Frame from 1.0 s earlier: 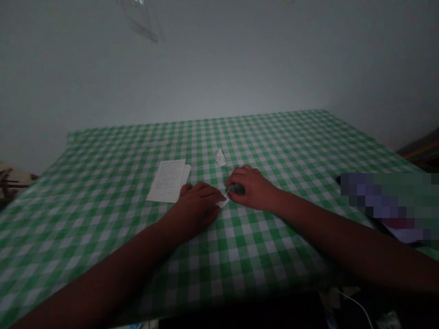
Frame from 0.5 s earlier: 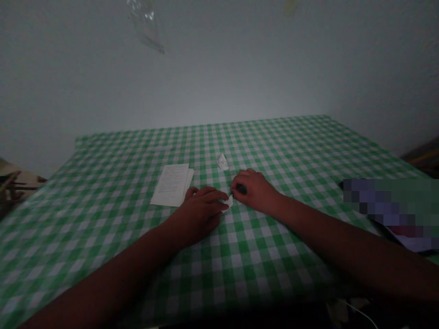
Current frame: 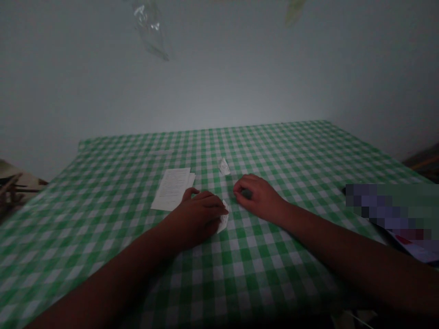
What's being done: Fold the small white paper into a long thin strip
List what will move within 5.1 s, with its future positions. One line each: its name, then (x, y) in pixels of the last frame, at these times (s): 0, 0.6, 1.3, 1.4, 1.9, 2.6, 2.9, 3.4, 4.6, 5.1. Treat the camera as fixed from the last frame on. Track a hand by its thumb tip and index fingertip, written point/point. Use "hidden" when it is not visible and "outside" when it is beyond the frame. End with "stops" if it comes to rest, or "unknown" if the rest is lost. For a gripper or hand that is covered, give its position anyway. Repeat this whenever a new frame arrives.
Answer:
small white folded paper: (224, 218) (226, 215) (228, 217) (228, 218) (226, 217) (229, 211) (226, 209) (226, 211) (229, 214) (229, 219)
left hand: (218, 220)/(230, 217) (222, 219)/(221, 217) (219, 220)/(224, 219) (218, 221)/(224, 219) (219, 222)/(226, 216) (223, 220)/(224, 217) (221, 218)/(223, 211) (221, 217)/(222, 213) (228, 216)/(223, 213) (229, 218)/(223, 214)
right hand: (237, 194)/(236, 196) (232, 214)/(230, 213) (231, 216)/(233, 216) (232, 219)/(233, 218) (232, 226)/(232, 218) (232, 217)/(229, 212) (232, 212)/(227, 204) (232, 213)/(231, 208) (227, 210)/(228, 209) (227, 213)/(227, 210)

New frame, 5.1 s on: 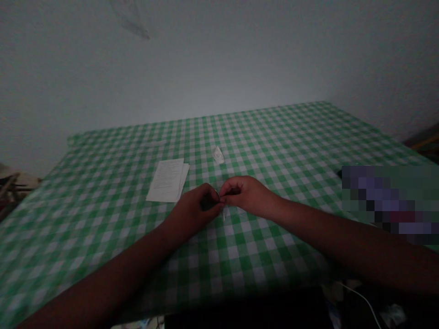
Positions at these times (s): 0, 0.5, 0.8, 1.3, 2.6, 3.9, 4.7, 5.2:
small white folded paper: (223, 207) (222, 206) (221, 205) (220, 206) (220, 206) (219, 202) (221, 199) (222, 198)
left hand: (223, 206)/(217, 202) (221, 205)/(218, 202) (219, 205)/(216, 200) (219, 205)/(217, 201) (218, 206)/(219, 200) (217, 204)/(217, 205) (214, 200)/(216, 198) (212, 196)/(213, 193)
right hand: (221, 201)/(221, 198) (223, 200)/(219, 199) (222, 201)/(217, 203) (227, 201)/(218, 203) (226, 201)/(220, 203) (225, 203)/(223, 204) (229, 182)/(220, 171) (227, 184)/(219, 171)

